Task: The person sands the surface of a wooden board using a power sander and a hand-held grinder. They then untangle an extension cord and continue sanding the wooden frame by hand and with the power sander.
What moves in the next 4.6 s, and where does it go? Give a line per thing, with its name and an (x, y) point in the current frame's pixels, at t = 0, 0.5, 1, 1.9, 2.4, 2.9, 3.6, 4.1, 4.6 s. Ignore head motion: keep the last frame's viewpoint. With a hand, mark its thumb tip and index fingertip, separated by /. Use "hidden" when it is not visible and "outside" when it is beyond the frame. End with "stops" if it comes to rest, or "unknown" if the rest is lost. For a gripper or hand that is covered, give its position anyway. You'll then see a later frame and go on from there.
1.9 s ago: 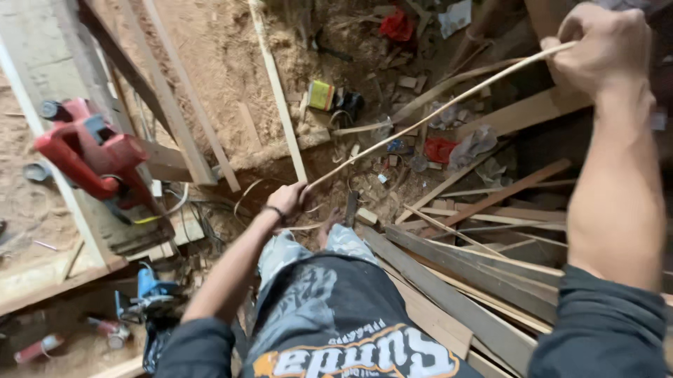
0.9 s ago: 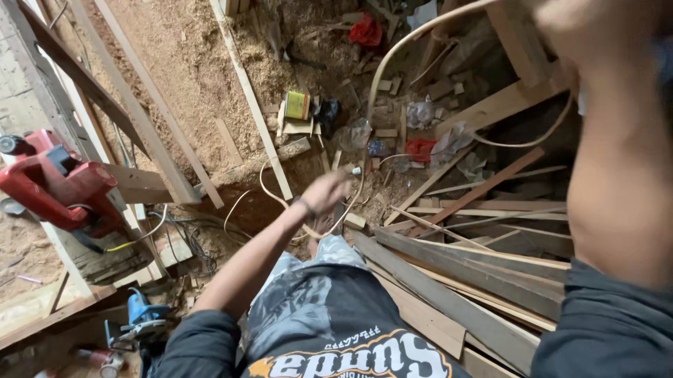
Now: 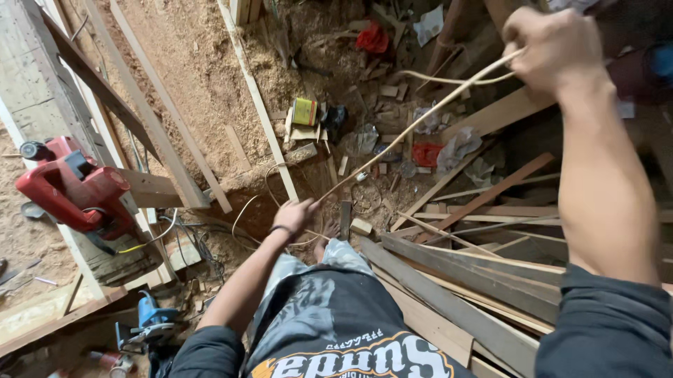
cream power cord with white plug: (415, 124) (430, 99) (441, 111) (464, 123) (433, 165) (514, 126) (463, 30) (407, 98) (632, 136)
left hand: (322, 208)/(321, 206) (429, 117)/(429, 128) (424, 138)/(418, 160) (457, 143)/(456, 168) (396, 203)/(406, 210) (499, 113)/(504, 113) outside outside (563, 147)/(604, 111)
right hand: (519, 44)/(512, 40) (454, 86)/(454, 95) (506, 93)/(507, 94) (477, 99)/(497, 96) (487, 81)/(500, 84) (526, 122)/(490, 125) (551, 143)/(545, 136) (596, 250)/(576, 243) outside

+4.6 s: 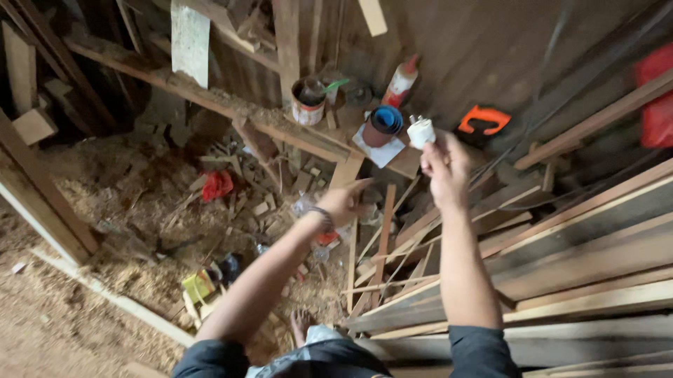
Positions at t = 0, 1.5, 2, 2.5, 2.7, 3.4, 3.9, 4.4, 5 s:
red electric planer: outside outside outside outside outside outside outside outside (236, 306)
cream power cord with white plug: (419, 152) (519, 140) (514, 116) (504, 116) (440, 156) (235, 352) stops
left hand: (375, 215)/(377, 178) (404, 220)/(407, 208) (408, 227)/(413, 218) (395, 234)/(400, 220) (376, 235)/(380, 223) outside outside outside (256, 335)/(250, 328)

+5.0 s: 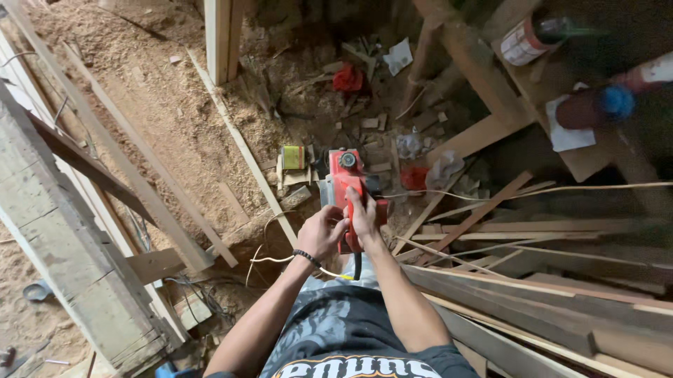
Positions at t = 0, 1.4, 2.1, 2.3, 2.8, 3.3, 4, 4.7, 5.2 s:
red electric planer: (349, 194) outside outside outside outside outside (120, 377) outside outside
cream power cord with white plug: (463, 196) outside outside outside outside (234, 343) (205, 356) (203, 347) (208, 345)
left hand: (350, 227)/(345, 219) outside outside outside outside outside/(233, 376) outside outside/(194, 375) (196, 372)/(202, 364)
right hand: (348, 192)/(346, 201) (167, 376)/(186, 367) outside outside outside (132, 363)/(143, 360) (144, 356)/(156, 351) (122, 370)/(135, 364) outside

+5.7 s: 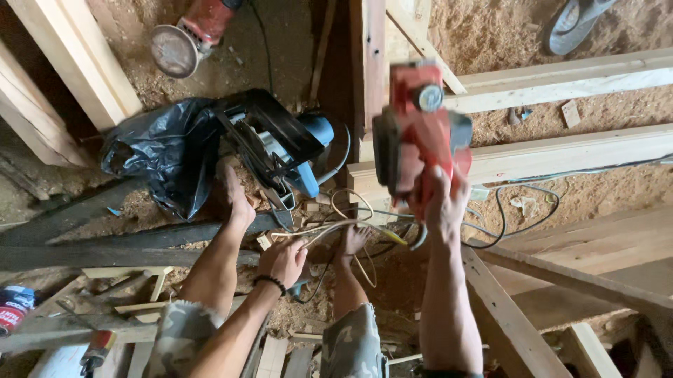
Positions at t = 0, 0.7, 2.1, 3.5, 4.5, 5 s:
red electric planer: (421, 136) (497, 279) outside hidden outside outside
cream power cord with white plug: (328, 229) (364, 327) hidden hidden outside outside
left hand: (306, 255)/(306, 251) (324, 305)/(317, 311) unknown
right hand: (436, 170)/(420, 171) (499, 326)/(491, 344) unknown

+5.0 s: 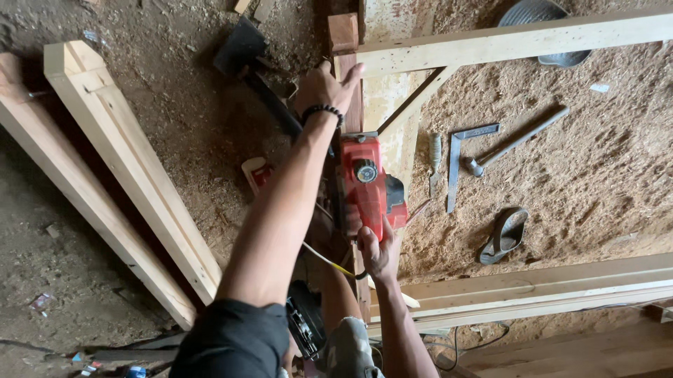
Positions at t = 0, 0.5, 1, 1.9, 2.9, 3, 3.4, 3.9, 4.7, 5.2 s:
red electric planer: (369, 189) (382, 208) (431, 318) outside outside outside outside outside outside outside
cream power cord with white plug: (319, 255) (319, 255) (301, 377) outside outside outside (333, 368) stops
left hand: (360, 68)/(328, 73) (307, 123)/(297, 113) (265, 331)/(254, 324) (294, 299)/(300, 298) outside outside outside unknown
right hand: (368, 233)/(364, 241) (382, 240)/(374, 256) (463, 329)/(447, 335) outside outside outside outside outside outside outside

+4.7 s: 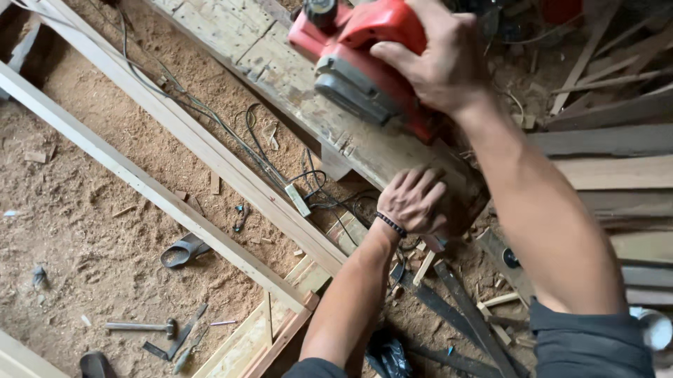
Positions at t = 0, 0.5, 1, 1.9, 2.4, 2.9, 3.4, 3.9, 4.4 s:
red electric planer: (368, 63) (306, 81) hidden hidden hidden hidden hidden hidden hidden
red and black angle grinder: (337, 369) (337, 369) (337, 369) (337, 369) (337, 369) (345, 376) outside outside outside
left hand: (447, 222)/(444, 190) (450, 206)/(454, 197) (277, 337)/(272, 321) outside outside outside outside outside outside
right hand: (374, 52)/(395, 27) (317, 57)/(345, 35) (322, 101)/(334, 81) outside (330, 370)/outside outside/(355, 377) outside outside outside

